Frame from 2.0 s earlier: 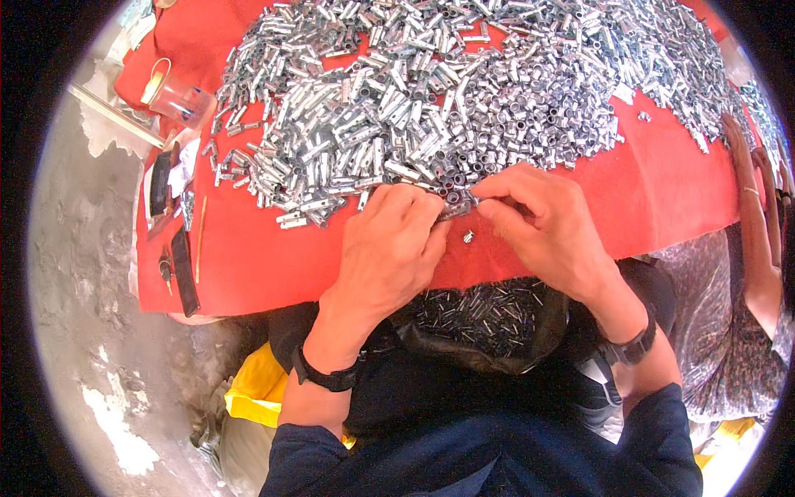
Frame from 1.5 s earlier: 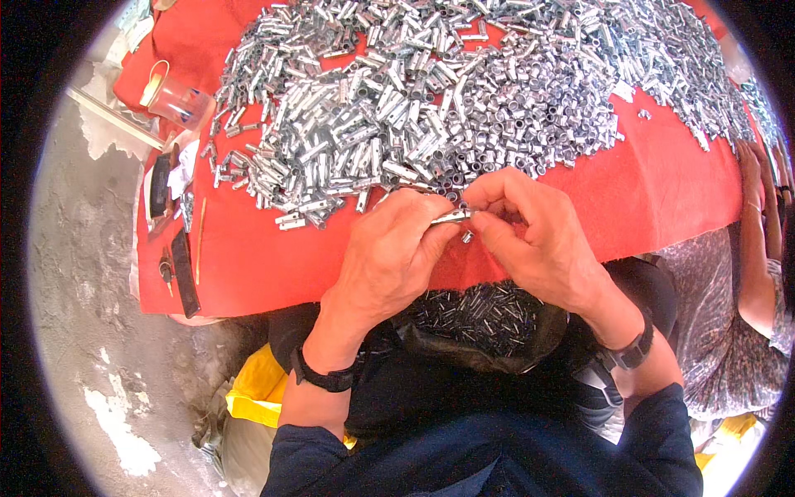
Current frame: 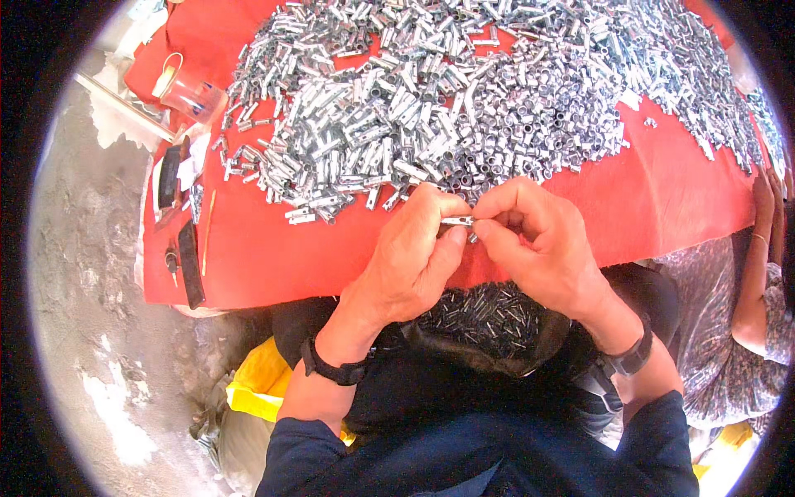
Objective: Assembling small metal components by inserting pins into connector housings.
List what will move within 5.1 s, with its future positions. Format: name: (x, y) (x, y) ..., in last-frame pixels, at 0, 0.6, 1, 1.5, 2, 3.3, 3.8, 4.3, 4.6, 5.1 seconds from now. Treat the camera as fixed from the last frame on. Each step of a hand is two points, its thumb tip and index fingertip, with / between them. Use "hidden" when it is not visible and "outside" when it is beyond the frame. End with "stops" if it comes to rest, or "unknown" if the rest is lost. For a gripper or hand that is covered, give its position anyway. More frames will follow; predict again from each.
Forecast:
silver tubular connector housing: (455, 221) (451, 225) (449, 227) (445, 221) (479, 273) hidden hidden hidden hidden hidden
silver tubular connector housing: hidden hidden hidden hidden (444, 174) (472, 220) (471, 224) (477, 263) (487, 285) hidden
left hand: (458, 234)/(462, 212) (452, 257)/(463, 232) (436, 195)/(466, 170) (442, 201)/(458, 171) (445, 203)/(464, 187) (462, 207)/(463, 211) (460, 204)/(464, 211) (501, 291)/(469, 256) (493, 296)/(464, 282) (449, 185)/(449, 168)
right hand: (483, 226)/(486, 221) (482, 243)/(479, 231) (489, 254)/(481, 240) (461, 262)/(457, 243) (488, 286)/(491, 275) (500, 224)/(489, 220) (493, 228)/(483, 224) (496, 257)/(495, 264) (527, 199)/(531, 208) (510, 225)/(506, 212)

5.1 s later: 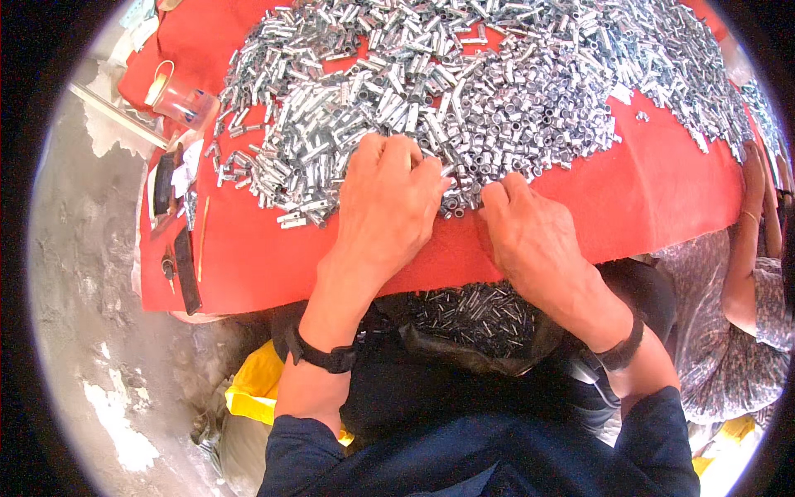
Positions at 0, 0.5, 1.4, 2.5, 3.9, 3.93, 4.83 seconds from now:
silver tubular connector housing: hidden (459, 211) (465, 220) (469, 279) hidden hidden hidden
silver tubular connector housing: hidden hidden hidden hidden (435, 204) (436, 206) (457, 282)
left hand: (436, 185)/(435, 168) (445, 221)/(447, 201) (448, 231)/(460, 213) (480, 283)/(468, 270) (433, 196)/(428, 192) (436, 198)/(430, 194) (475, 291)/(460, 268)
right hand: (499, 223)/(494, 211) (491, 211)/(492, 199) (493, 222)/(482, 214) (490, 221)/(495, 235) (481, 223)/(474, 206) (479, 223)/(474, 206) (523, 239)/(464, 282)

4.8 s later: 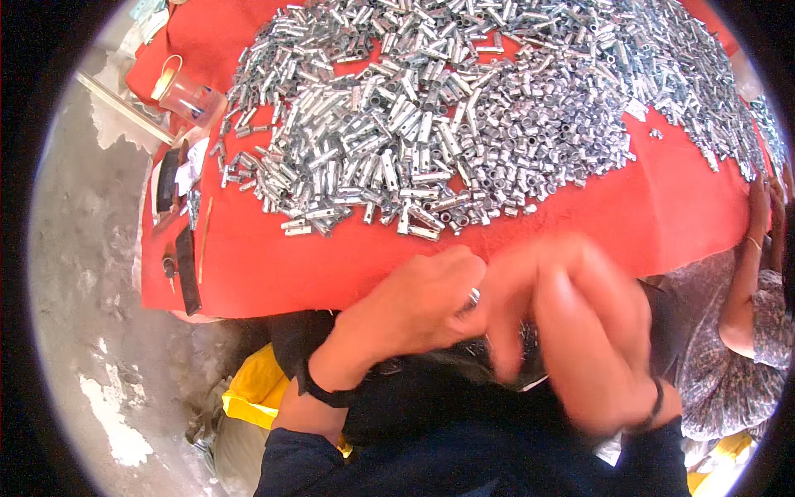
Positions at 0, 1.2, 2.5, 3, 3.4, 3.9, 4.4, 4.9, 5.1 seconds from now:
silver tubular connector housing: hidden (459, 212) (468, 222) (478, 275) hidden hidden hidden hidden hidden
silver tubular connector housing: hidden hidden hidden hidden hidden hidden (465, 230) (462, 239) (443, 214)
small metal insert: hidden hidden hidden hidden hidden hidden (510, 221) (487, 228) (477, 231)
left hand: (491, 307)/(477, 284) (453, 221)/(456, 204) (470, 216)/(471, 215) (491, 288)/(476, 264) (422, 253)/(409, 207) (451, 235)/(458, 191) (450, 228)/(447, 214) (466, 255)/(476, 223) (459, 226)/(460, 205)
right hand: (556, 269)/(489, 305) (530, 219)/(541, 210) (495, 235)/(495, 225) (497, 261)/(502, 267) (480, 239)/(476, 227) (507, 231)/(505, 223) (514, 218)/(518, 208) (490, 257)/(490, 249) (494, 237)/(486, 230)

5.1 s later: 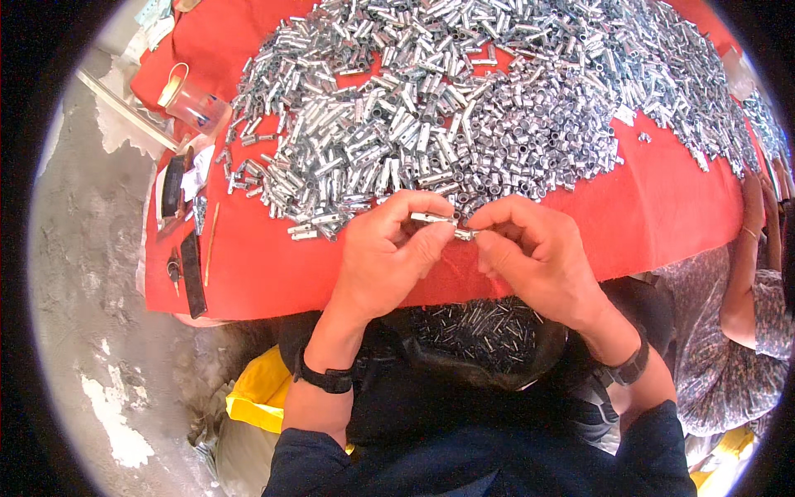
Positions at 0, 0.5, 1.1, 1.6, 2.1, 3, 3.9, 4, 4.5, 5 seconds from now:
silver tubular connector housing: (432, 219) (450, 231) (468, 295) hidden hidden hidden hidden hidden hidden hidden
silver tubular connector housing: hidden hidden (451, 233) (459, 234) (474, 239) (469, 238) (488, 309) hidden hidden hidden
left hand: (448, 230)/(448, 211) (460, 232)/(462, 223) (482, 303)/(470, 286) (441, 243)/(447, 222) (465, 253)/(467, 234) (468, 246)/(470, 229) (487, 314)/(478, 298) (495, 312)/(488, 291) (442, 208)/(441, 184) (447, 209)/(453, 188)
right hand: (481, 239)/(474, 233) (481, 237)/(480, 233) (514, 217)/(519, 218) (511, 242)/(511, 227) (495, 233)/(500, 224) (494, 241)/(491, 232) (512, 208)/(517, 206) (511, 212)/(516, 208) (503, 245)/(506, 232) (504, 219)/(506, 205)

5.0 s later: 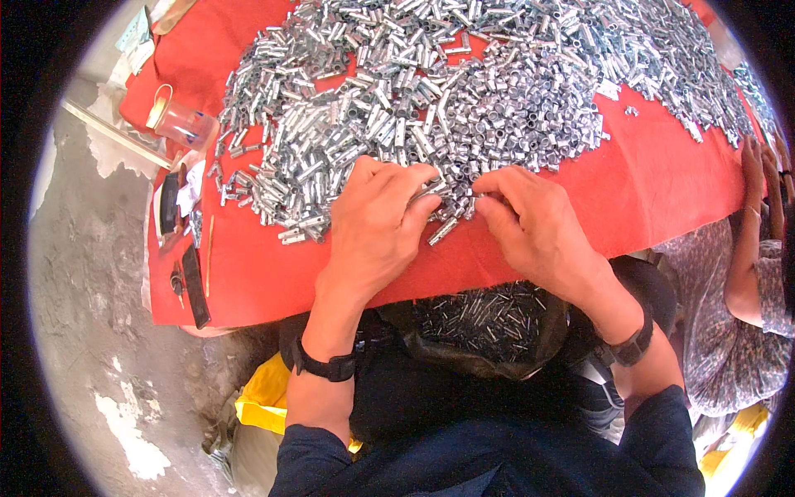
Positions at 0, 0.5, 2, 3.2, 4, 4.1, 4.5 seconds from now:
silver tubular connector housing: (430, 189) (428, 196) (455, 279) (467, 294) (458, 253) stops
small metal insert: (478, 196) (462, 212) hidden hidden hidden hidden hidden
small metal insert: hidden hidden hidden (505, 205) (467, 256) (467, 256) hidden
left hand: (428, 200)/(432, 179) (436, 208)/(435, 172) (480, 316)/(459, 271) (478, 302)/(461, 281) (474, 268)/(442, 243) (476, 268)/(441, 243) (465, 269)/(447, 240)
right hand: (486, 206)/(486, 191) (470, 220)/(470, 209) (470, 297)/(479, 287) (501, 215)/(518, 204) (480, 248)/(481, 246) (475, 254)/(475, 255) (478, 251)/(471, 252)

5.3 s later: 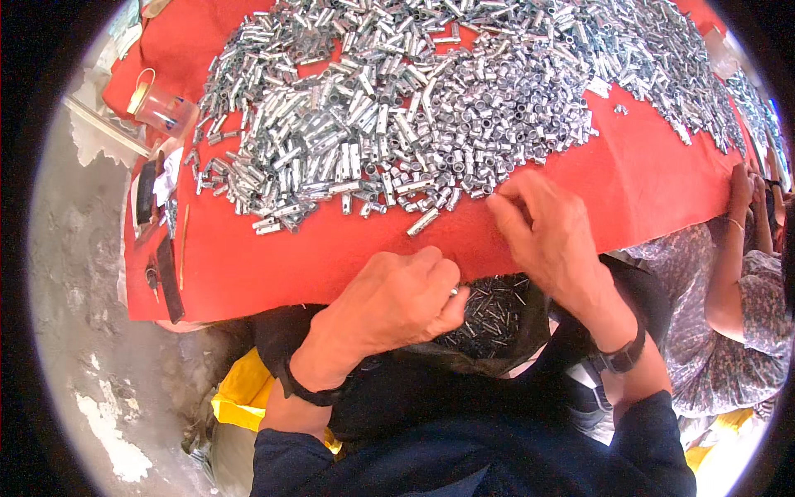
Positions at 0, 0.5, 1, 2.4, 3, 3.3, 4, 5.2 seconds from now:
silver tubular connector housing: (422, 222) (422, 222) (422, 222) (422, 222) (426, 218) (425, 220) (438, 220) hidden
left hand: (459, 294)/(438, 285) (419, 204)/(422, 186) (445, 222)/(447, 200) (470, 311)/(449, 299) (417, 230)/(415, 215) (417, 232)/(414, 218) (426, 233)/(428, 214) (422, 234)/(387, 197)
right hand: (493, 209)/(503, 209) (495, 204)/(507, 196) (476, 209)/(472, 203) (466, 218)/(465, 208) (470, 216)/(468, 206) (460, 223)/(455, 210) (461, 219)/(458, 213) (479, 212)/(497, 206)

